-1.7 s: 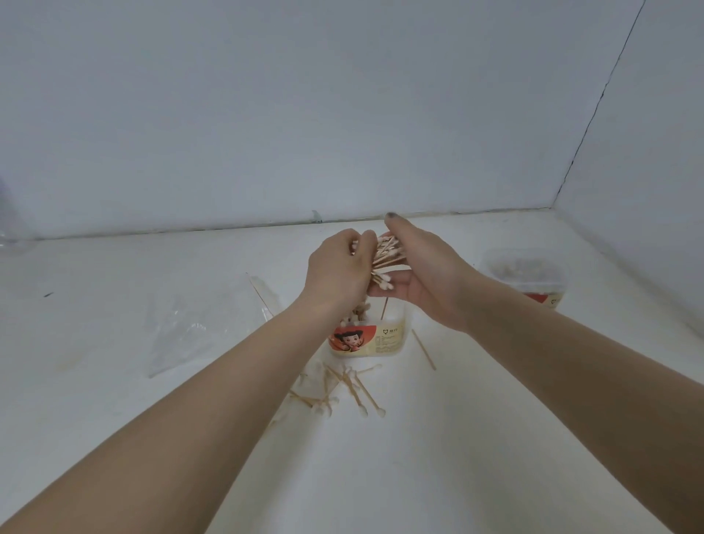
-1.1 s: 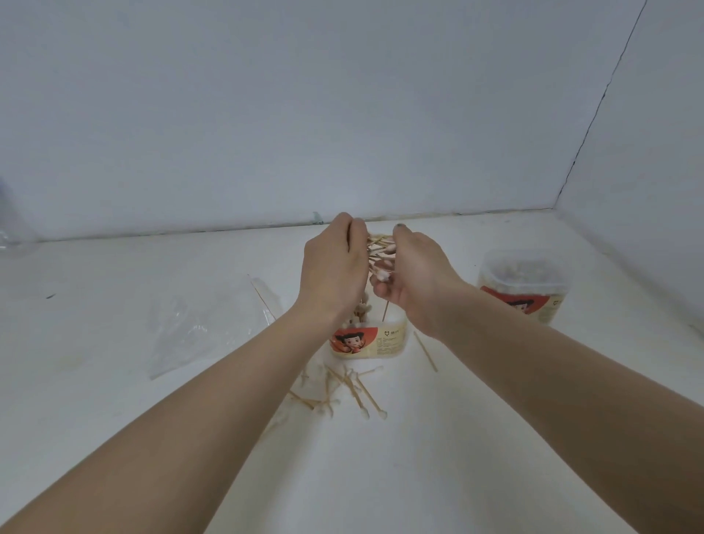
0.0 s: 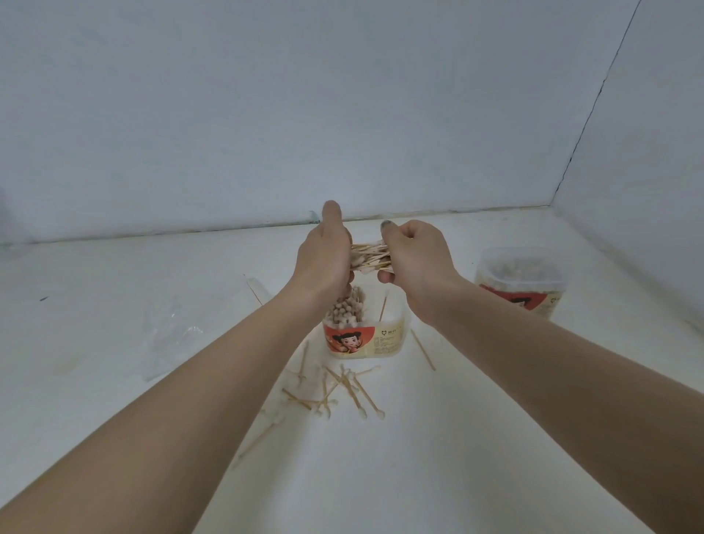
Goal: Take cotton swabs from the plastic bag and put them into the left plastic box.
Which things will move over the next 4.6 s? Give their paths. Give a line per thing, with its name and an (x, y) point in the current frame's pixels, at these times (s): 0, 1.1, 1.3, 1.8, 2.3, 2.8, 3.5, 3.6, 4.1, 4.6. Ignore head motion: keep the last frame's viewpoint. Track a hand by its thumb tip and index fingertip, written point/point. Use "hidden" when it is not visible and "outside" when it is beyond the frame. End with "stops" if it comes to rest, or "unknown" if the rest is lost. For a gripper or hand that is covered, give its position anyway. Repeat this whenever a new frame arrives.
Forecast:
bundle of cotton swabs: (372, 257) (375, 247) (379, 252) (384, 255) (371, 249) (367, 250) (376, 255) (376, 256) (385, 295) (380, 309)
left hand: (332, 206)/(350, 244) (341, 194)/(369, 241) (370, 196)/(370, 238) (375, 217)/(363, 241) (350, 223)/(351, 242) (341, 203)/(359, 231) (350, 229)/(353, 259) (350, 226)/(353, 263) (328, 264)/(331, 276) (332, 276)/(330, 282)
right hand: (386, 223)/(390, 243) (387, 232)/(384, 244) (382, 235)/(376, 249) (376, 239)/(362, 240) (386, 226)/(377, 242) (376, 229)/(369, 241) (374, 240)/(369, 248) (376, 239)/(373, 250) (372, 283)/(376, 292) (388, 265)/(381, 273)

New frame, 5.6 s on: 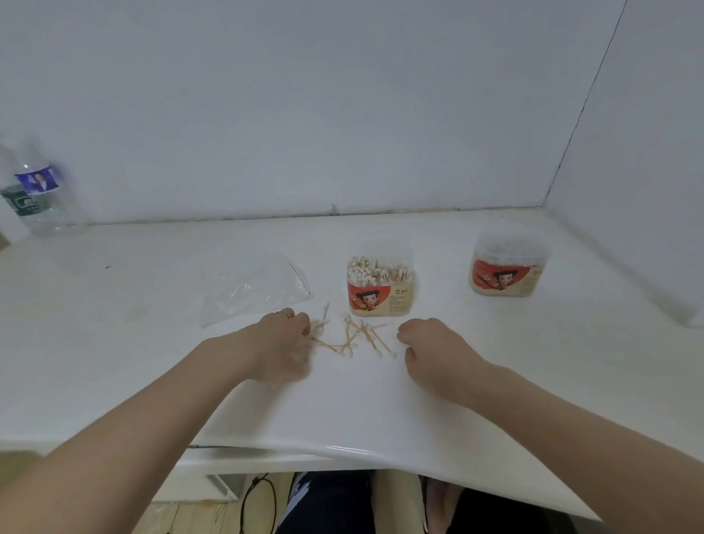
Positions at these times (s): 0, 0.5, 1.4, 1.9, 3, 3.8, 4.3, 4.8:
small bunch of cotton swabs: (350, 336) (348, 337) (344, 342) (341, 351) (314, 351) (323, 342) (328, 346) (332, 346)
left hand: (306, 360)/(307, 332) (302, 349)/(296, 347) (314, 351)/(348, 321) (315, 347)/(320, 333) (302, 366)/(298, 339) (307, 356)/(320, 324) (308, 352)/(301, 349) (317, 347)/(307, 334)
right hand: (417, 350)/(415, 356) (408, 360)/(393, 357) (348, 354)/(355, 331) (370, 343)/(356, 336) (319, 354)/(312, 320) (358, 341)/(332, 328) (351, 345)/(337, 328) (358, 347)/(338, 327)

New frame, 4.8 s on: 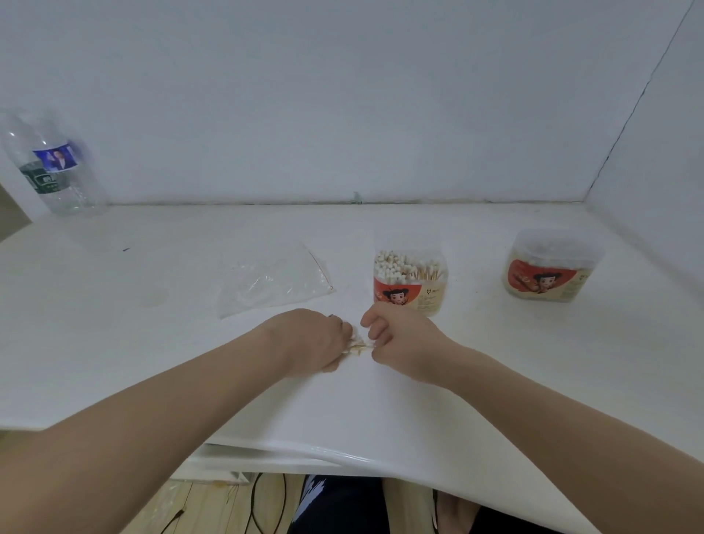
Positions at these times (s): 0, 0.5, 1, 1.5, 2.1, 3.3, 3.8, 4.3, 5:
small bunch of cotton swabs: (355, 345) (366, 313) (412, 288) (434, 217) (431, 237) (417, 263) stops
left hand: (340, 346)/(329, 330) (354, 330)/(348, 329) (414, 297)/(404, 295) (450, 215)/(448, 232) (433, 236)/(430, 256) (411, 253)/(424, 256) (413, 261)/(425, 263) (424, 265)/(434, 268) (413, 281)/(425, 266)
right hand: (383, 349)/(362, 326) (383, 288)/(370, 295) (414, 277)/(403, 284) (452, 200)/(436, 183) (444, 219)/(432, 226) (454, 284)/(429, 245) (462, 290)/(434, 244) (464, 296)/(435, 249) (459, 296)/(438, 258)

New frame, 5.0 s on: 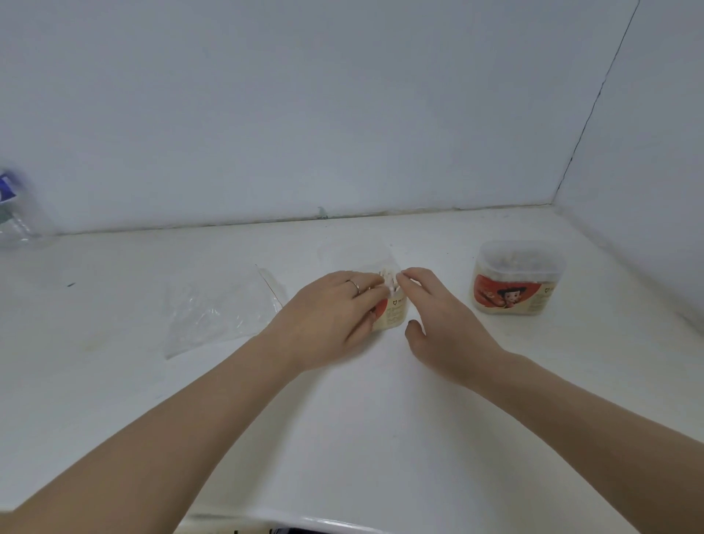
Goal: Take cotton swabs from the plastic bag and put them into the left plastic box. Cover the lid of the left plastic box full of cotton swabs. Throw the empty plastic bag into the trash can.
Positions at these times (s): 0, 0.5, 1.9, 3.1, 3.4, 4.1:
plastic swab box with flip lid and red label: (378, 305) (370, 307) (371, 302) (430, 280) (441, 278) (441, 278)
clear plastic bag: (222, 310) (222, 310) (222, 310) (222, 310) (238, 317) (280, 334)
left hand: (369, 308)/(384, 290) (332, 259)/(332, 246) (362, 306)/(369, 269) (432, 291)/(406, 233) (310, 266)/(287, 232) (274, 298)/(279, 308)
right hand: (420, 320)/(396, 280) (421, 269)/(410, 259) (397, 279)/(387, 265) (461, 263)/(449, 243) (377, 259)/(362, 233) (302, 293)/(299, 303)

